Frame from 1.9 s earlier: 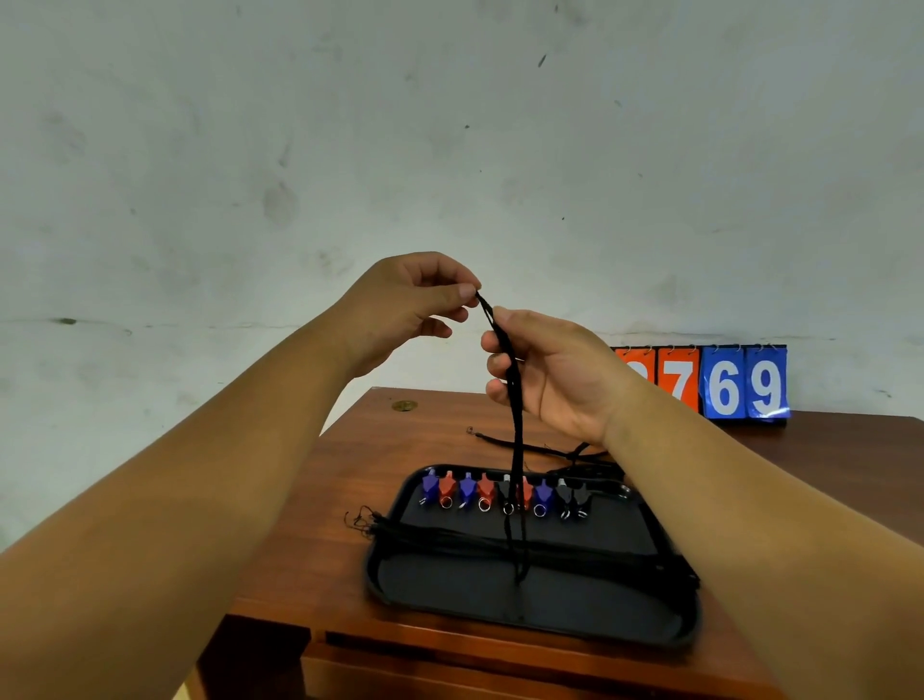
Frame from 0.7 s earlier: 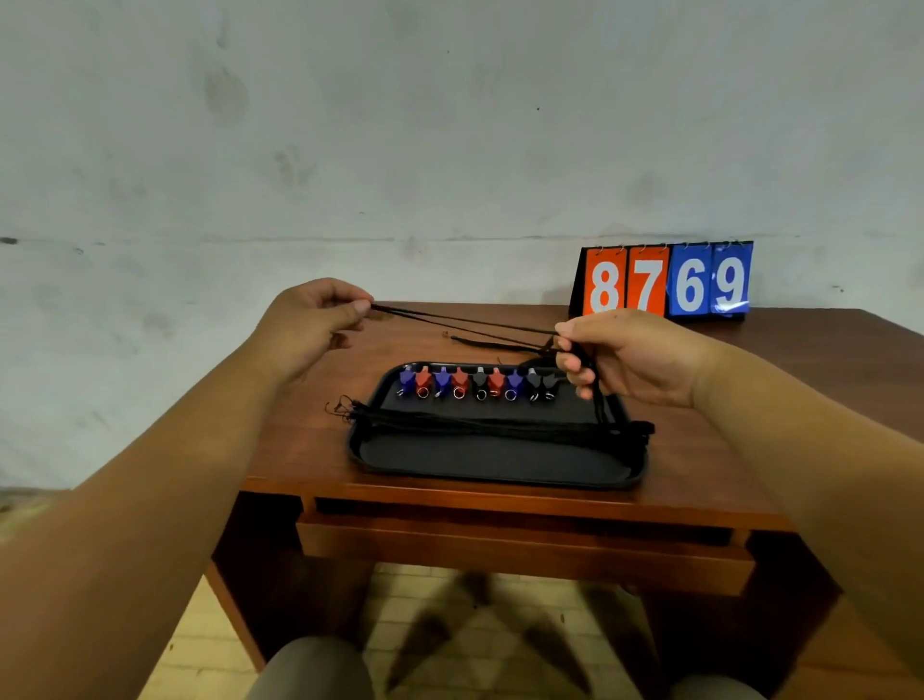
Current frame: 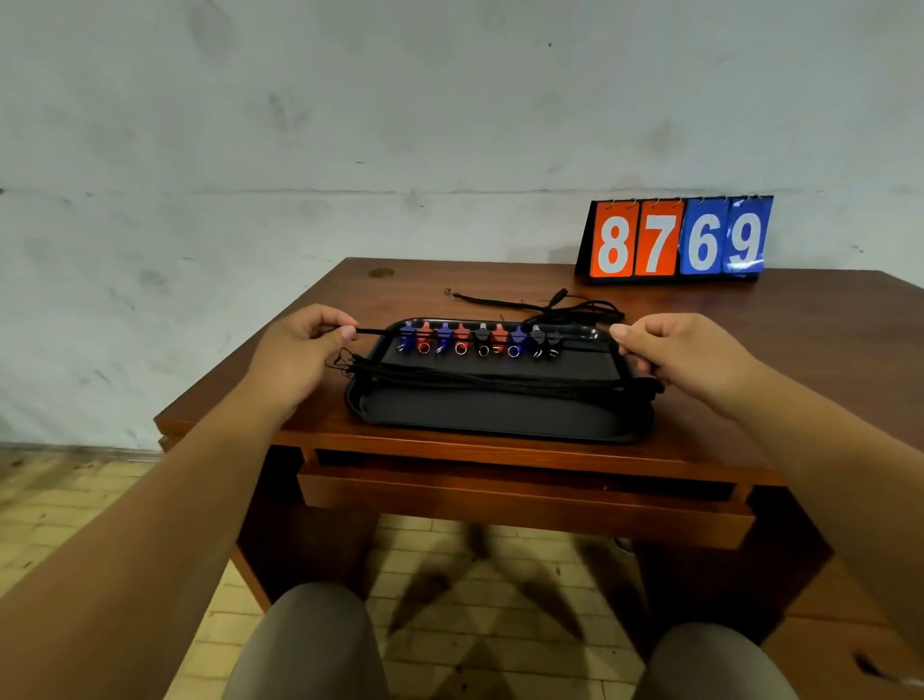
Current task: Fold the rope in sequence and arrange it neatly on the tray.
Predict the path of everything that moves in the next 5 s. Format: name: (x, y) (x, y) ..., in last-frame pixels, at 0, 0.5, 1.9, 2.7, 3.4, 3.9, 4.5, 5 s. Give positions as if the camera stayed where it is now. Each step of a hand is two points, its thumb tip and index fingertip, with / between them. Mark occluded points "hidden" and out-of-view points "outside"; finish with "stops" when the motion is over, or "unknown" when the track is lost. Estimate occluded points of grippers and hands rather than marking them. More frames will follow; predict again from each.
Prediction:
black lanyard rope: (488, 336) (493, 373) (495, 377) hidden hidden hidden hidden hidden
black lanyard rope: (552, 306) (552, 306) (552, 306) (552, 306) (552, 306) (557, 303) (593, 295) (586, 260)
left hand: (348, 329)/(355, 326) (358, 348)/(363, 349) (363, 360)/(377, 350) (392, 315)/(401, 313) (494, 283)/(506, 285) (506, 303)/(508, 302) (541, 226)/(544, 231) (585, 145)/(589, 148)
right hand: (614, 325)/(626, 364) (615, 358)/(632, 384) (619, 370)/(613, 372) (620, 323)/(612, 343) (616, 288)/(606, 288) (596, 294)/(592, 299) (633, 305)/(612, 286) (596, 210)/(583, 192)

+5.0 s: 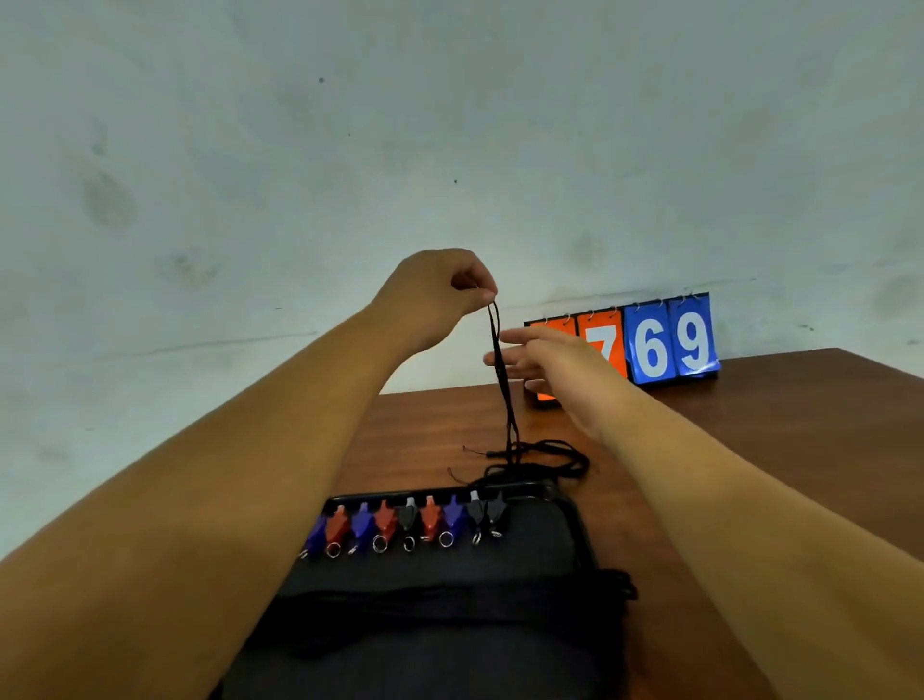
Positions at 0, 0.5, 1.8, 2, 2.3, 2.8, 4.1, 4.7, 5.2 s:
black lanyard rope: (511, 419) (515, 357) (377, 506) (373, 511) (372, 495) (419, 533) (407, 551) (407, 578) (405, 605)
left hand: (485, 292)/(491, 294) (384, 240)/(394, 241) (270, 251)/(290, 248) (233, 242)/(247, 245) (198, 269)/(222, 248) (262, 349)/(276, 356) (227, 549)/(242, 551) (233, 579)/(250, 582) (230, 585)/(245, 586)
right hand: (512, 358)/(496, 337) (484, 312)/(461, 330) (297, 324)/(288, 350) (284, 305)/(261, 347) (300, 310)/(261, 342) (296, 416)/(302, 410) (519, 537)/(505, 536) (562, 563)/(541, 553) (559, 580)/(535, 572)

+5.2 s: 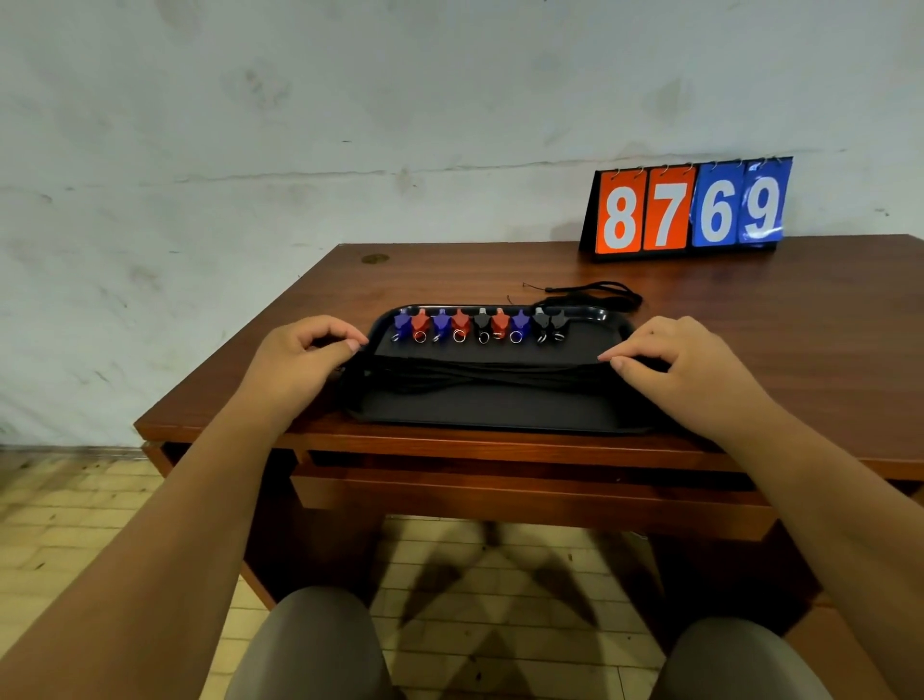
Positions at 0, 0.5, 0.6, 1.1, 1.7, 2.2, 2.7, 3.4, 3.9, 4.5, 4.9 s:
black lanyard rope: (608, 286) (608, 286) (608, 286) (608, 286) (608, 286) (608, 286) (614, 285) (639, 229) (624, 179) (564, 136) (528, 243)
left hand: (352, 339)/(364, 339) (354, 335)/(373, 334) (349, 332)/(371, 333) (341, 315)/(360, 319) (473, 275)/(487, 278) (529, 264)/(542, 267) (562, 288)/(552, 284) (610, 200)/(613, 202) (533, 50)/(542, 44) (405, 99)/(411, 95) (368, 222)/(378, 219)
right hand: (617, 359)/(597, 355) (652, 320)/(629, 335) (660, 315)/(633, 336) (669, 301)/(636, 334) (659, 287)/(639, 299) (662, 265)/(643, 270) (659, 272)/(646, 272) (616, 234)/(615, 215) (590, 98)/(570, 125) (567, 131)/(551, 169) (589, 231)/(580, 271)

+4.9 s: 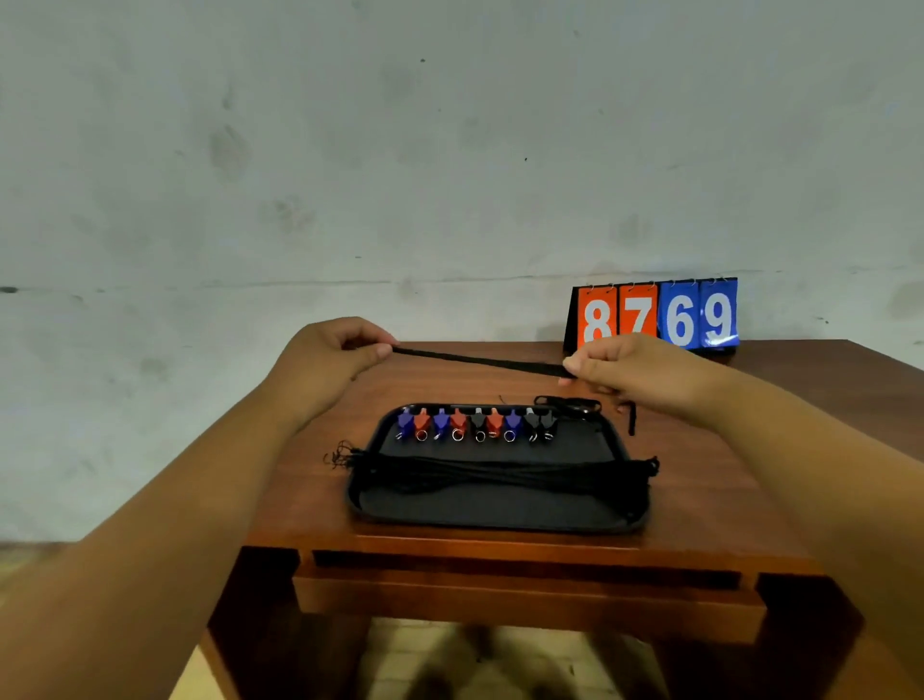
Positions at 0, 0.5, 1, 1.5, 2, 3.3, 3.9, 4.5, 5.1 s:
black lanyard rope: (520, 367) (497, 425) (495, 461) (495, 466) (495, 470) hidden hidden hidden hidden
left hand: (385, 344)/(394, 341) (364, 417)/(375, 408) (372, 444)/(376, 435) (372, 449)/(378, 436) (358, 444)/(366, 430) (475, 374)/(488, 372) (517, 405)/(521, 402) (534, 405)/(534, 401) (539, 384)/(538, 383)
right hand: (569, 355)/(564, 387) (606, 412)/(611, 433) (613, 449)/(617, 461) (607, 458)/(616, 465) (618, 448)/(620, 455) (618, 384)/(606, 388) (575, 404)/(573, 394) (598, 394)/(585, 397) (605, 399)/(588, 394)

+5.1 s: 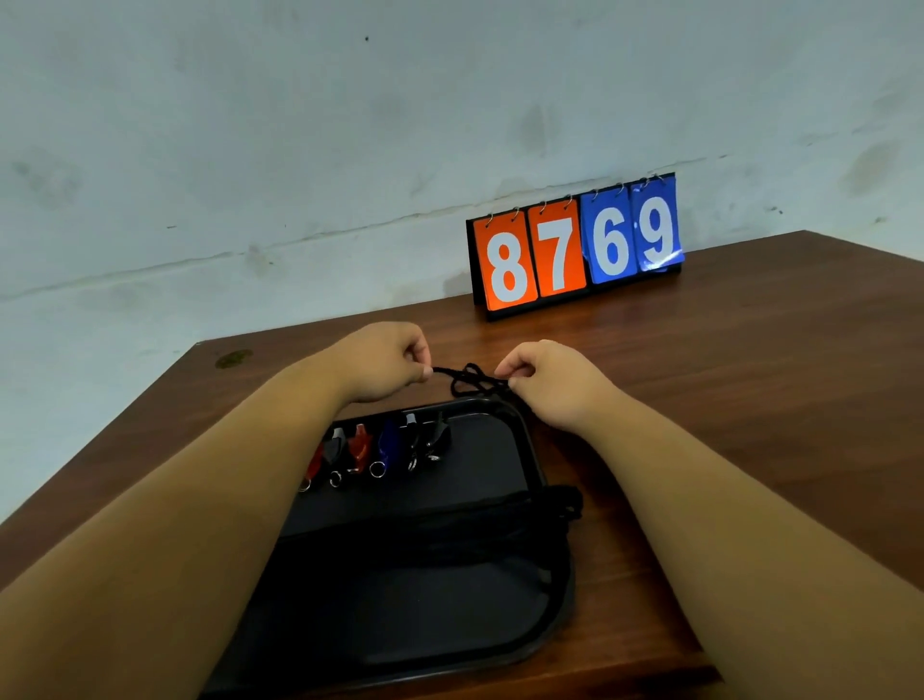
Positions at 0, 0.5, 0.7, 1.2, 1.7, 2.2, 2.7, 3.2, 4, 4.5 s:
black lanyard rope: (481, 381) (475, 363) (473, 335) (480, 229) (317, 240) (303, 402) (280, 491) (294, 543) (303, 557) (300, 566)
left hand: (426, 369)/(424, 369) (451, 255)/(463, 254) (414, 165)/(429, 169) outside outside outside/(3, 366) (67, 507)/(65, 501) (83, 555)/(101, 555) (94, 560)/(120, 548) (72, 561)/(102, 556)
right hand: (518, 374)/(496, 371) (454, 289)/(452, 257) (446, 232)/(429, 236) outside/(288, 47) (234, 100)/(193, 190) (388, 359)/(380, 378) (500, 435)/(480, 439) (513, 481)/(494, 478) (518, 490)/(497, 483) (539, 480)/(513, 486)

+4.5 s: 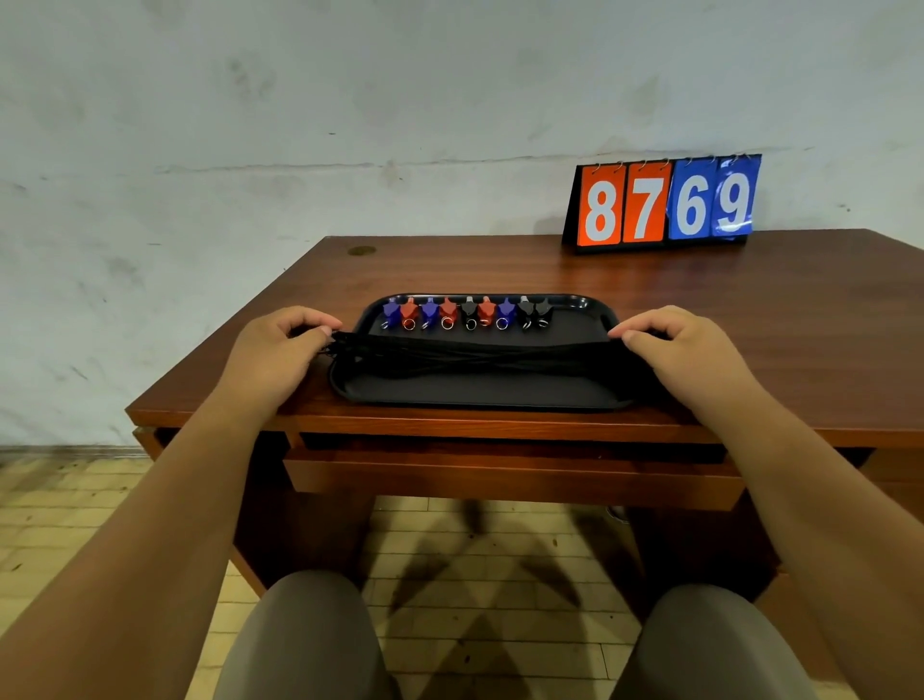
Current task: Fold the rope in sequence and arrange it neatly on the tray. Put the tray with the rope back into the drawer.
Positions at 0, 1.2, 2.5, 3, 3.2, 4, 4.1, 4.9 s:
wooden sliding drawer: (513, 481) (513, 481) (517, 595) (521, 664) stops
left hand: (324, 325)/(341, 327) (413, 433)/(436, 430) (418, 534)/(399, 578) (409, 513)/(403, 568) (344, 394)/(364, 414) (327, 365)/(347, 358) (329, 363)/(346, 354) (322, 384)/(334, 368)
right hand: (630, 330)/(612, 331) (604, 409)/(587, 408) (572, 550)/(578, 587) (593, 502)/(594, 575) (681, 383)/(641, 423) (649, 373)/(647, 372) (646, 367)/(652, 384) (649, 384)/(668, 321)

